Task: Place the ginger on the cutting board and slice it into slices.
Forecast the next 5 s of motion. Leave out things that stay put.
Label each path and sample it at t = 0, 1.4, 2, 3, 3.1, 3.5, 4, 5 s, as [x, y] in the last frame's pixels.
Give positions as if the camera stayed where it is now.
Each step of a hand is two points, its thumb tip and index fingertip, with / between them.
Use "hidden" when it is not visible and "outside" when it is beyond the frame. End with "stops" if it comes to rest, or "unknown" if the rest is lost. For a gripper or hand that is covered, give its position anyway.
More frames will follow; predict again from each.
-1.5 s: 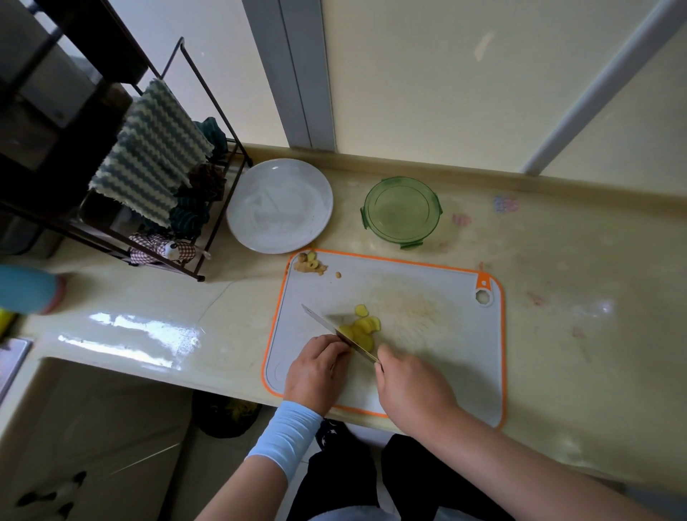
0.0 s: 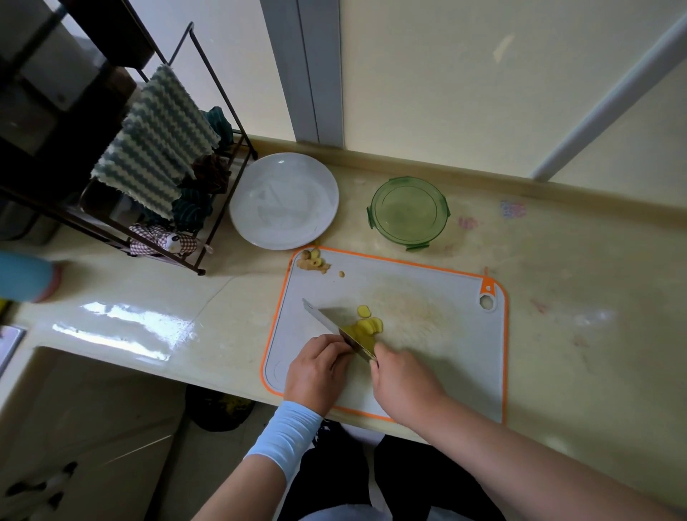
steel kitchen cleaver: [340, 332] [338, 318] [340, 342] [346, 339] [342, 337] [340, 334] [335, 329] [330, 323]
right hand: [373, 357]/[381, 365] [367, 342]/[378, 353] [388, 384]/[386, 379] [385, 364]/[392, 373] [379, 359]/[383, 367] [376, 360]/[383, 368] [369, 353]/[377, 362] [361, 352]/[369, 358]

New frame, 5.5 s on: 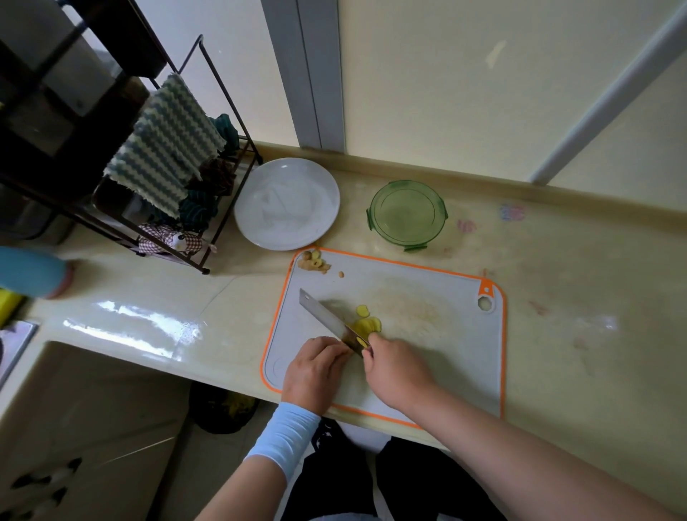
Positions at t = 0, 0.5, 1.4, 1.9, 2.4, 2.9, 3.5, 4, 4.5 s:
right hand: [366, 347]/[375, 355] [368, 356]/[375, 365] [368, 355]/[376, 364] [364, 354]/[369, 361] [368, 361]/[376, 369] [363, 347]/[373, 355] [365, 356]/[371, 362] [369, 356]/[375, 364] [364, 352]/[373, 359]

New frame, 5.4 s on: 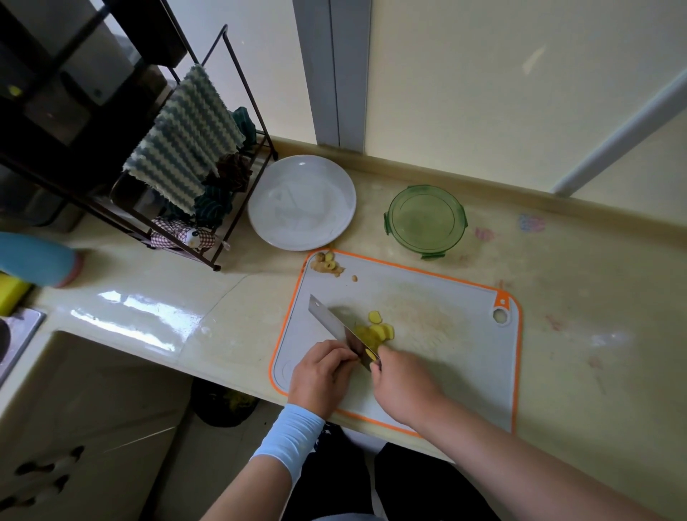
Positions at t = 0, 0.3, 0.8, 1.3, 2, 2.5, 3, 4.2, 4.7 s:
steel kitchen cleaver: [342, 332] [349, 338] [356, 344] [347, 327] [346, 335] [346, 335] [349, 335] [343, 332] [352, 339]
right hand: [373, 361]/[384, 371] [380, 370]/[389, 381] [388, 376]/[398, 386] [380, 355]/[390, 365] [379, 366]/[390, 376] [381, 365]/[390, 376] [382, 364]/[393, 377] [372, 365]/[380, 375] [384, 369]/[393, 380]

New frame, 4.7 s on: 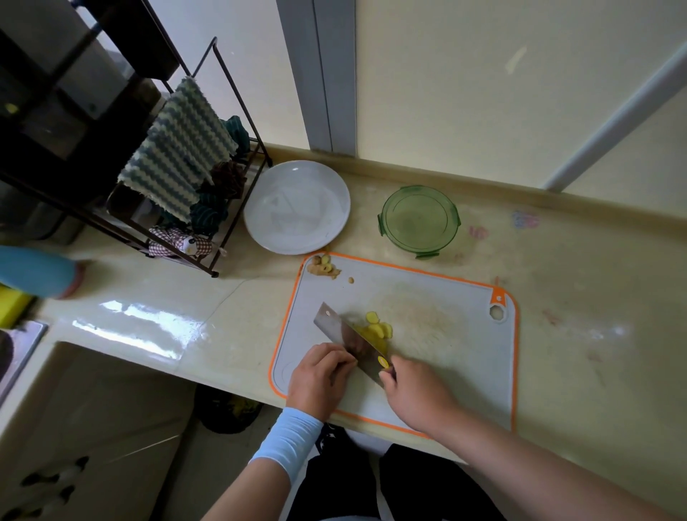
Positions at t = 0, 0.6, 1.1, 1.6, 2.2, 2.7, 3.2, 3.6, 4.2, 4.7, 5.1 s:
steel kitchen cleaver: [350, 341] [341, 326] [344, 339] [340, 334] [342, 338] [336, 332] [334, 329] [350, 345] [340, 323] [342, 340] [338, 338]
right hand: [382, 369]/[391, 379] [372, 355]/[384, 365] [375, 363]/[385, 374] [373, 359]/[381, 370] [374, 364]/[383, 376] [366, 363]/[375, 375] [362, 361]/[370, 368] [378, 376]/[385, 386] [370, 353]/[380, 365] [373, 367]/[380, 379] [370, 364]/[377, 375]

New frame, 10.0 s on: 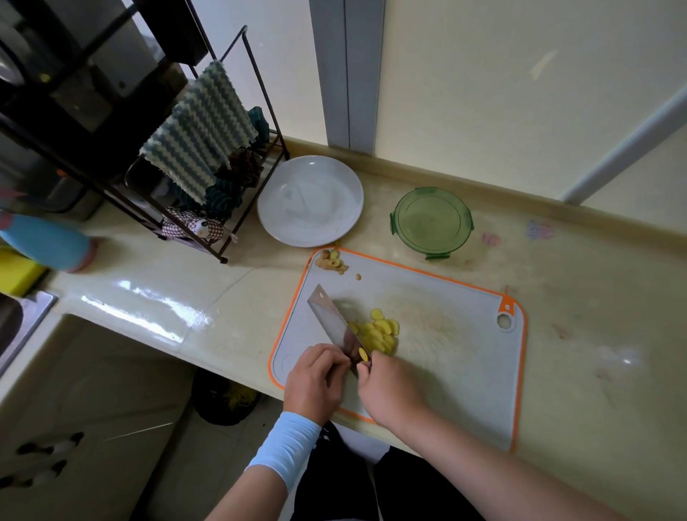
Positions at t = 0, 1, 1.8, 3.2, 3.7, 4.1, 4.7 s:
steel kitchen cleaver: [336, 323] [342, 333] [345, 338] [334, 329] [342, 322] [340, 332] [341, 337]
right hand: [360, 361]/[366, 367] [371, 365]/[377, 376] [373, 371]/[377, 382] [356, 367]/[363, 375] [368, 355]/[376, 367] [367, 366]/[373, 374] [368, 372]/[374, 383]

